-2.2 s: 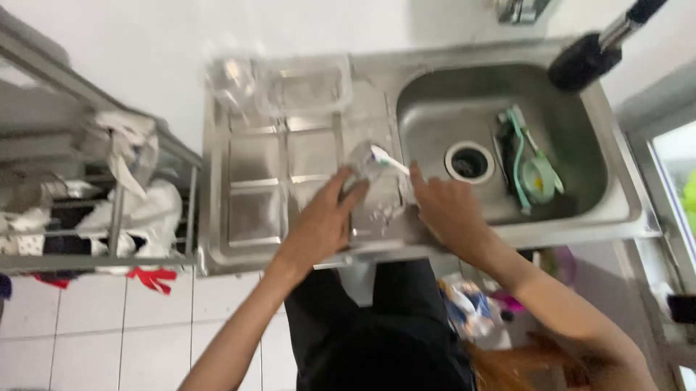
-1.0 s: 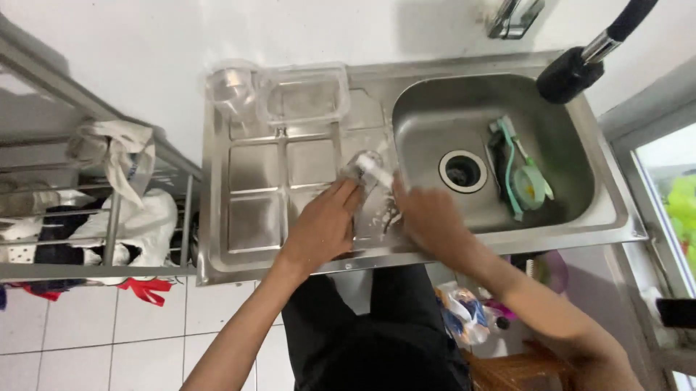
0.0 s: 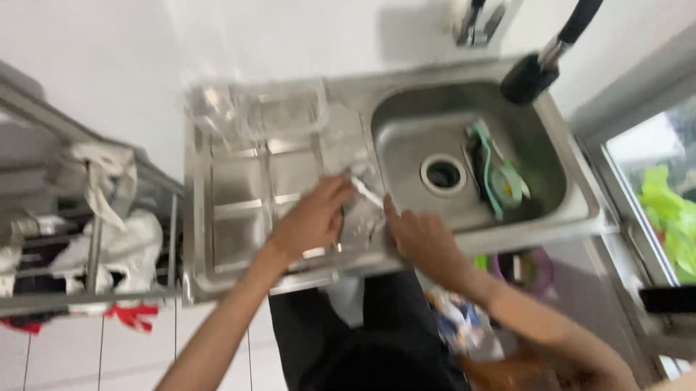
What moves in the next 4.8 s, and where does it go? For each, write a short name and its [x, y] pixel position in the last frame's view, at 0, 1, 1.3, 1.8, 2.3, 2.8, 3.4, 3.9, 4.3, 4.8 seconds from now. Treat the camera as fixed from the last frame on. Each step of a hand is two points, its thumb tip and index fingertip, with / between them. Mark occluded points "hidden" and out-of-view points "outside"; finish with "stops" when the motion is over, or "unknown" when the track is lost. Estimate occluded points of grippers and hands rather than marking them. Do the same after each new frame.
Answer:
white toothbrush: [376, 201] [376, 185] [368, 201] [373, 202] [376, 202] [372, 199] [380, 198] [366, 202] [388, 193] [367, 207]
left hand: [340, 220]/[356, 191] [336, 215]/[356, 197] [339, 212]/[358, 194] [336, 209]/[356, 192] [335, 212]/[355, 194] [335, 209]/[356, 196] [334, 207]/[356, 196] [339, 207]/[354, 199] [338, 209]/[357, 202] [335, 211]/[352, 204]
right hand: [400, 229]/[387, 208] [396, 218]/[386, 183] [389, 239]/[377, 200] [390, 239]/[386, 208] [397, 241]/[390, 220] [391, 232]/[381, 195] [403, 234]/[389, 200] [383, 236]/[375, 229] [409, 216]/[398, 193] [380, 237]/[377, 219]

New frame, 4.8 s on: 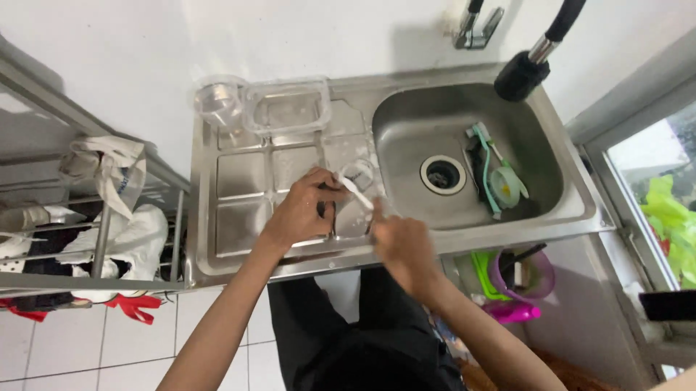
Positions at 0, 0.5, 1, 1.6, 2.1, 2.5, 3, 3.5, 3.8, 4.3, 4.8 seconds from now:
white toothbrush: [365, 202] [372, 183] [379, 193] [373, 198] [360, 191] [371, 195] [359, 196] [379, 183] [377, 189] [382, 199] [397, 170]
clear plastic flip lid with dark trim: [329, 198] [328, 200] [328, 198] [327, 196] [324, 196] [325, 195] [326, 194] [317, 200] [315, 200] stops
left hand: [334, 204]/[351, 197] [329, 205]/[348, 200] [331, 203]/[350, 200] [329, 205]/[349, 197] [331, 210]/[344, 198] [325, 204]/[345, 198] [331, 205]/[348, 196] [334, 213]/[344, 208] [332, 213]/[346, 198] [326, 218]/[342, 202] [334, 217]/[339, 196]
right hand: [377, 230]/[375, 214] [386, 209]/[380, 188] [404, 225]/[389, 196] [396, 230]/[381, 200] [382, 218]/[369, 190] [393, 231]/[386, 211] [373, 238]/[366, 213] [395, 213]/[394, 198] [395, 215]/[389, 192] [403, 238]/[394, 209] [409, 195]/[407, 177]

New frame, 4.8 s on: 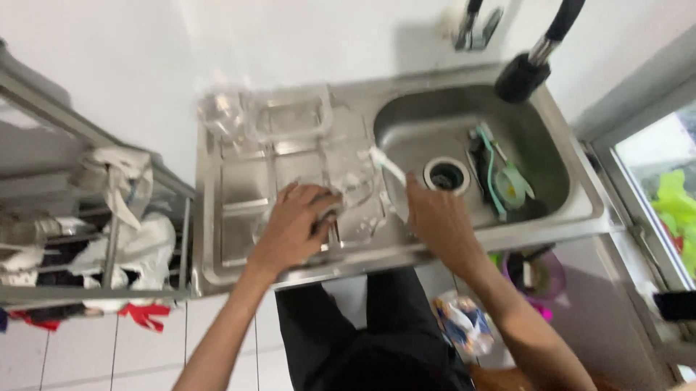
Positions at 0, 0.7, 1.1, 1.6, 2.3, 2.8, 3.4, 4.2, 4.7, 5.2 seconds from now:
white toothbrush: [398, 174] [387, 200] [379, 207] [372, 201] [371, 193] [365, 204] [361, 196] [372, 191] [370, 204] [357, 200]
left hand: [336, 223]/[341, 202] [354, 203]/[353, 196] [347, 205]/[347, 191] [326, 213]/[339, 204] [343, 201]/[350, 195] [344, 201]/[349, 195] [341, 201]/[348, 196] [335, 204]/[344, 196] stops
right hand: [411, 198]/[409, 181] [407, 215]/[397, 203] [403, 232]/[392, 211] [385, 227]/[381, 207] [393, 225]/[382, 198] [387, 237]/[379, 206] [381, 227]/[374, 201] [394, 220]/[387, 192] [390, 244]/[385, 205] [377, 233]/[369, 199]

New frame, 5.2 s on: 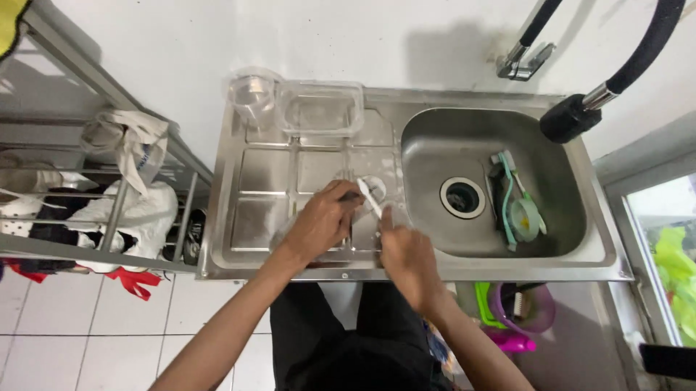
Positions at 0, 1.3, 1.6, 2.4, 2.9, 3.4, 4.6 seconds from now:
white toothbrush: [376, 207] [390, 214] [398, 205] [384, 212] [376, 203] [396, 208] [385, 206]
right hand: [391, 244]/[388, 208] [407, 247]/[403, 218] [416, 236]/[411, 209] [407, 241]/[394, 211] [390, 233]/[388, 203] [411, 236]/[408, 213] [394, 227]/[400, 214]

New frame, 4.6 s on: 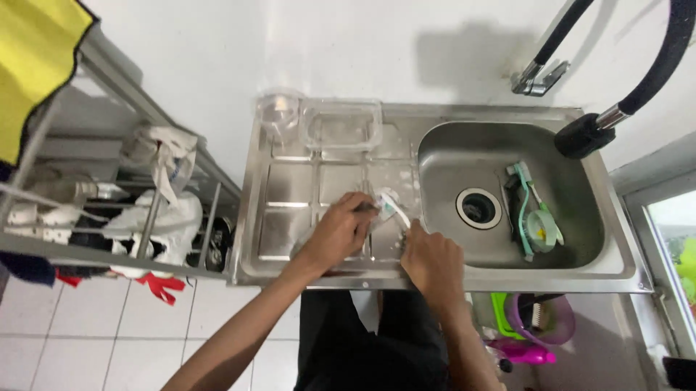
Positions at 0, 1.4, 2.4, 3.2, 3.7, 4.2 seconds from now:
white toothbrush: [403, 217] [390, 210] [401, 210] [403, 220] [388, 217] [399, 213]
left hand: [370, 219]/[379, 215] [368, 210]/[378, 208] [366, 214]/[372, 214] [372, 216]/[374, 219] [372, 217]/[374, 220] [357, 229]/[359, 218]
right hand: [413, 237]/[418, 224] [406, 243]/[404, 209] [420, 244]/[415, 216] [418, 260]/[413, 222] [401, 244]/[398, 220] [413, 238]/[409, 217]

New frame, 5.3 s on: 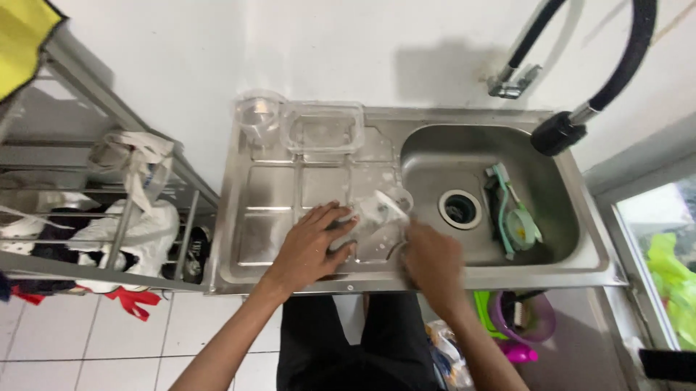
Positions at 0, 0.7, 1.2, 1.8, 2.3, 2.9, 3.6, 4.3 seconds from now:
white toothbrush: [400, 213] [392, 216] [391, 229] [373, 231] [396, 216] [394, 224] [379, 237] [384, 223]
left hand: [355, 248]/[356, 225] [356, 243]/[358, 220] [356, 238]/[358, 224] [351, 236]/[357, 226] [350, 235]/[356, 234] [350, 236]/[357, 231] [333, 244]/[340, 237] [334, 242]/[341, 235]
right hand: [413, 242]/[410, 233] [402, 253]/[396, 230] [408, 259]/[401, 235] [385, 266]/[382, 234] [406, 247]/[405, 229] [404, 252]/[401, 242] [393, 274]/[389, 245] [399, 255]/[396, 224]

